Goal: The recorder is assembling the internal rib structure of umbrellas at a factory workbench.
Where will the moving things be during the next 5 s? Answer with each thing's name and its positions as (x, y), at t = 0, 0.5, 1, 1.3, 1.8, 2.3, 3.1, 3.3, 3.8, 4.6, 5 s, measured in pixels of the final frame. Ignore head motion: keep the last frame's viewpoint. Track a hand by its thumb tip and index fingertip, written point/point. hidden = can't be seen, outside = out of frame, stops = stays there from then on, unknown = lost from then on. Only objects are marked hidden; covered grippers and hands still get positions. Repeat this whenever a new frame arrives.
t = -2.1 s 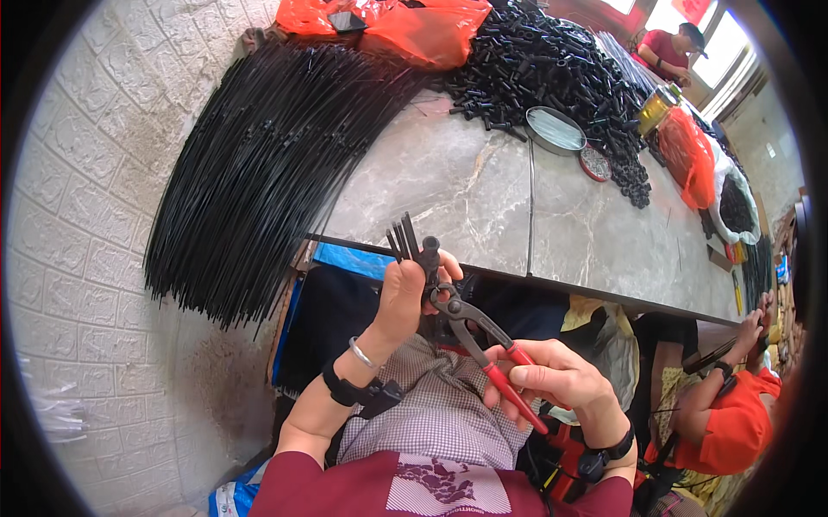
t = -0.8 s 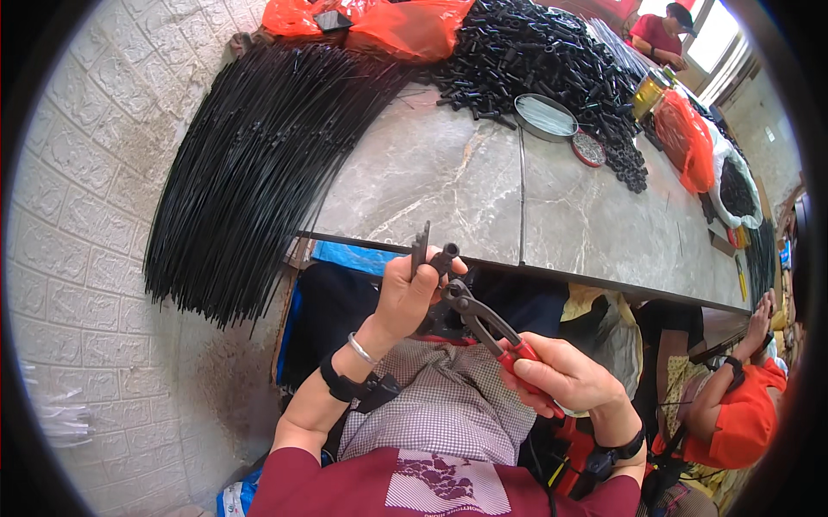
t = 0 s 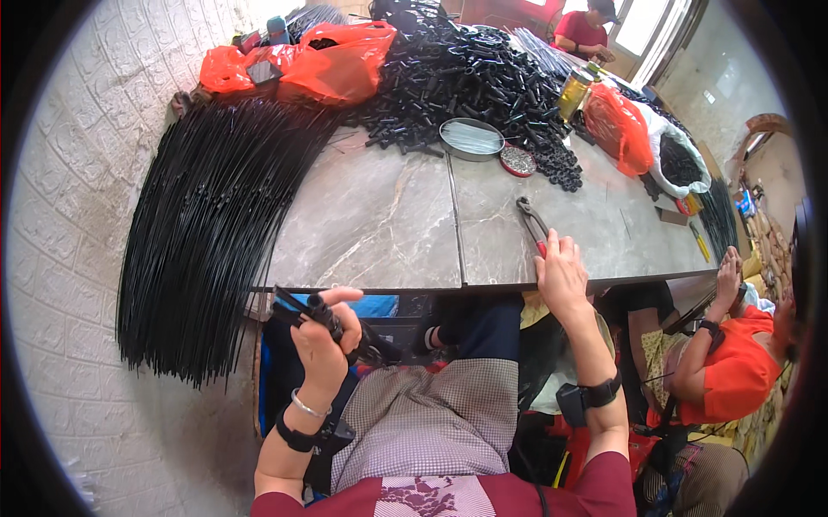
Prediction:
black umbrella rib assembly: (339, 330) (318, 343) (236, 373) (254, 399) (364, 366) (539, 306) (447, 334) (443, 322) (441, 295) (445, 305) (446, 317)
left hand: (302, 329)/(356, 296) (261, 364)/(328, 317) (131, 397)/(197, 327) (128, 460)/(200, 402) (148, 394)/(179, 372) (434, 448)/(433, 436) (442, 258)/(456, 223) (443, 245)/(453, 212) (436, 255)/(437, 217) (429, 265)/(425, 224) (430, 269)/(427, 227)
right hand: (534, 260)/(549, 236) (426, 274)/(446, 232) (442, 361)/(438, 350) (409, 388)/(410, 371) (483, 341)/(453, 331) (578, 267)/(563, 267) (441, 305)/(432, 294) (439, 288)/(430, 284) (532, 199)/(532, 188) (561, 217)/(557, 208) (562, 217)/(556, 202)

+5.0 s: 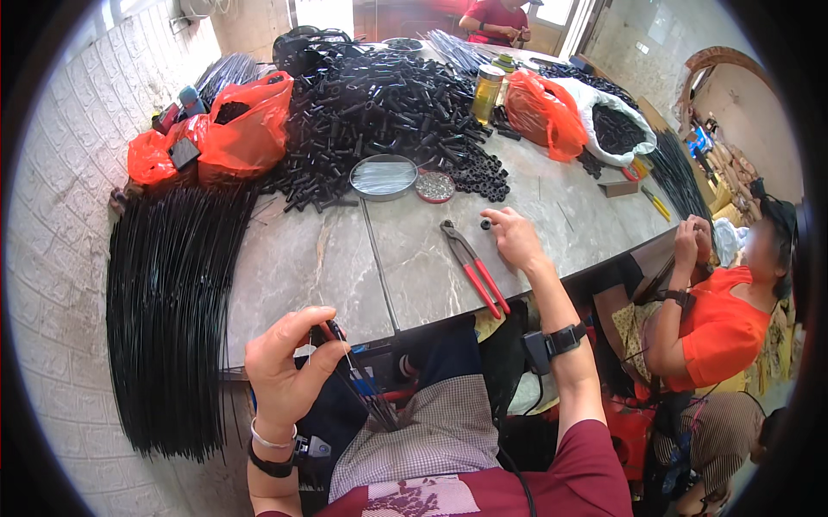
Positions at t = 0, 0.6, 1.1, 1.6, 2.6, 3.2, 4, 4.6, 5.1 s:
black umbrella rib assembly: (365, 385) (361, 380) (365, 377) (358, 384) (355, 384) (356, 386) (352, 392) (363, 390) (363, 405)
small black plastic notch ring: (486, 224) (460, 235) (352, 310) (351, 298) (342, 299) (335, 304) (323, 325) (332, 328) (321, 351)
left hand: (343, 344)/(329, 311) (341, 333)/(329, 298) (362, 315)/(351, 272) (346, 315)/(350, 277) (338, 313)/(339, 279) (342, 321)/(340, 285) (325, 336)/(337, 311) (330, 341)/(348, 312) (315, 363)/(345, 338)
right hand: (497, 227)/(488, 214) (467, 248)/(455, 228) (377, 321)/(351, 299) (371, 310)/(352, 286) (361, 305)/(348, 285) (360, 307)/(347, 301) (347, 341)/(347, 318) (357, 345)/(357, 322) (348, 374)/(356, 354)

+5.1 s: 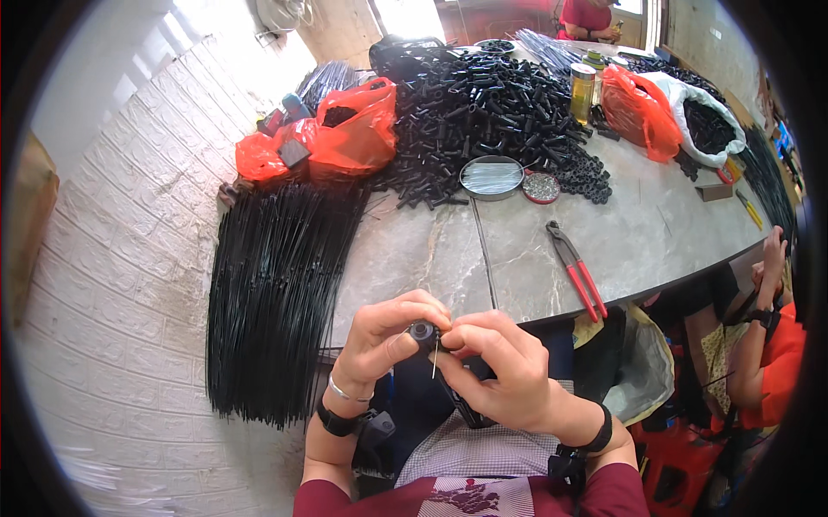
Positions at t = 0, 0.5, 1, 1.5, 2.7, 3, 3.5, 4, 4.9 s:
black umbrella rib assembly: (452, 385) (432, 381) (456, 381) (461, 377) (464, 383) (466, 376) (468, 372) (465, 376) (473, 380)
small black plastic notch ring: (422, 332) (410, 357) (414, 342) (428, 315) (443, 313) (448, 302) (454, 296) (449, 299) (460, 299)
left hand: (415, 341)/(445, 323) (403, 364)/(433, 351) (409, 354)/(433, 343) (422, 325)/(448, 306) (443, 324)/(457, 303) (448, 316)/(463, 289) (457, 314)/(466, 270) (454, 313)/(464, 285) (457, 320)/(462, 282)
right hand: (444, 356)/(453, 336) (437, 383)/(442, 372) (437, 369)/(448, 347) (452, 339)/(458, 320) (458, 343)/(466, 327) (464, 334)/(470, 318) (471, 324)/(472, 307) (464, 329)/(466, 313) (478, 323)/(484, 315)

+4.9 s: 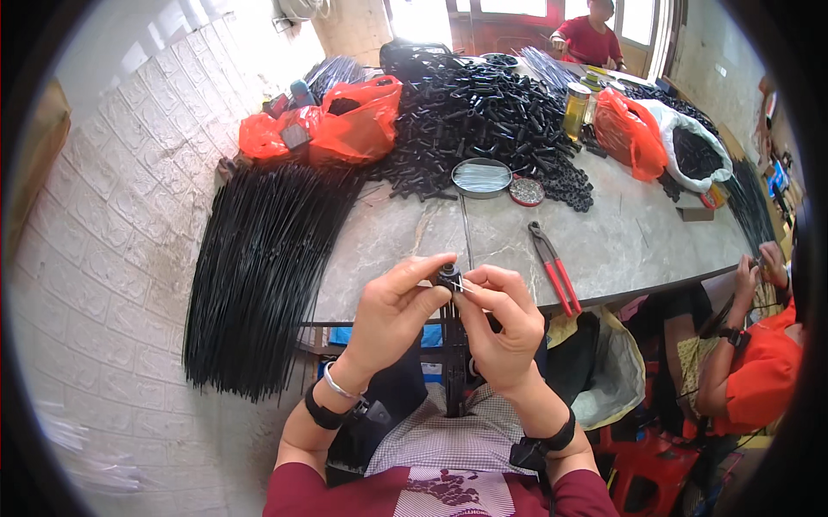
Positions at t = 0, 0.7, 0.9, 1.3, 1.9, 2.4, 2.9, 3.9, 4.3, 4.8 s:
black umbrella rib assembly: (454, 349) (452, 355) (451, 356) (448, 354) (438, 352) (430, 364) (422, 385) (429, 384) stops
small black plastic notch ring: (448, 271) (460, 276) (456, 279) (455, 277) (436, 278) (421, 284) (408, 303) (419, 311) (425, 319) (418, 314)
left hand: (443, 291)/(450, 256) (451, 291)/(462, 262) (449, 292)/(459, 262) (455, 300)/(460, 266) (445, 297)/(448, 268) (432, 301)/(428, 254) (425, 321)/(420, 287) (428, 333)/(435, 297) (430, 342)/(440, 298) (419, 329)/(440, 299)
right hand: (463, 296)/(469, 287) (462, 317)/(461, 294) (459, 318)/(458, 299) (455, 312)/(458, 299) (439, 311)/(455, 305) (430, 335)/(429, 318) (417, 345)/(423, 333) (440, 346)/(447, 334) (434, 342)/(447, 310) (425, 341)/(436, 305)

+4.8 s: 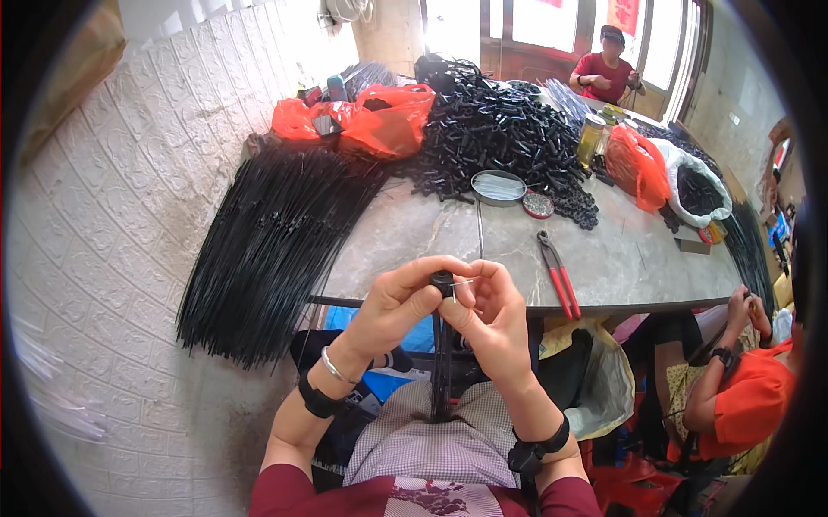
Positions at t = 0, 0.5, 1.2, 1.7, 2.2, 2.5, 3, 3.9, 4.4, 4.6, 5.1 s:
red-handled pincers: (559, 273) (559, 273) (559, 273) (553, 269) (523, 310) (496, 310) (494, 296) (494, 324) (489, 341) (486, 353) (487, 354)
black umbrella rib assembly: (442, 354) (437, 332) (470, 311) (428, 269) (423, 310) (426, 316) (430, 317) (432, 326) (435, 330) stops
small black plastic notch ring: (442, 279) (444, 269) (474, 292) (332, 265) (431, 279) (433, 284) (433, 282) (438, 296) (442, 301) stops
left hand: (442, 293)/(464, 268) (444, 277)/(451, 225) (474, 301)/(483, 266) (351, 284)/(359, 251) (415, 254)/(454, 266) (420, 261)/(455, 268) (420, 259)/(452, 268) (427, 271)/(456, 288) (433, 277)/(460, 294) stops
right hand: (447, 304)/(458, 276) (460, 309)/(488, 251) (497, 305)/(499, 297) (542, 281)/(562, 266) (517, 323)/(510, 313) (504, 335)/(498, 302) (520, 316)/(507, 278) (499, 352)/(504, 317) (497, 369)/(495, 342) (489, 391)/(490, 368) (488, 389)/(494, 373)

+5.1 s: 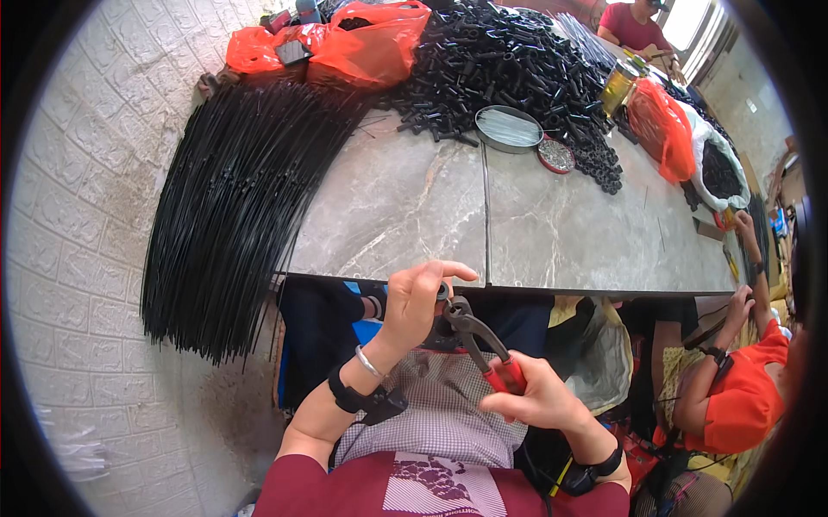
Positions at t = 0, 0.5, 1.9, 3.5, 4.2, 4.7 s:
red-handled pincers: (492, 353) (492, 357) (540, 249) (546, 245) stops
black umbrella rib assembly: (435, 326) (433, 329) (428, 302) (465, 343) (462, 344) (445, 349)
small black plastic notch ring: (441, 292) (437, 292) (404, 246) (430, 259) (438, 287) (443, 306)
left hand: (431, 261)/(466, 276) (428, 257)/(461, 295) (413, 260)/(416, 236) (418, 275)/(435, 262) (427, 283)/(437, 269) (449, 327)/(459, 294)
right hand: (489, 391)/(496, 368) (509, 395)/(482, 384) (539, 275)/(552, 250) (535, 285)/(532, 287) (533, 303)/(529, 296) (480, 314)/(488, 297)

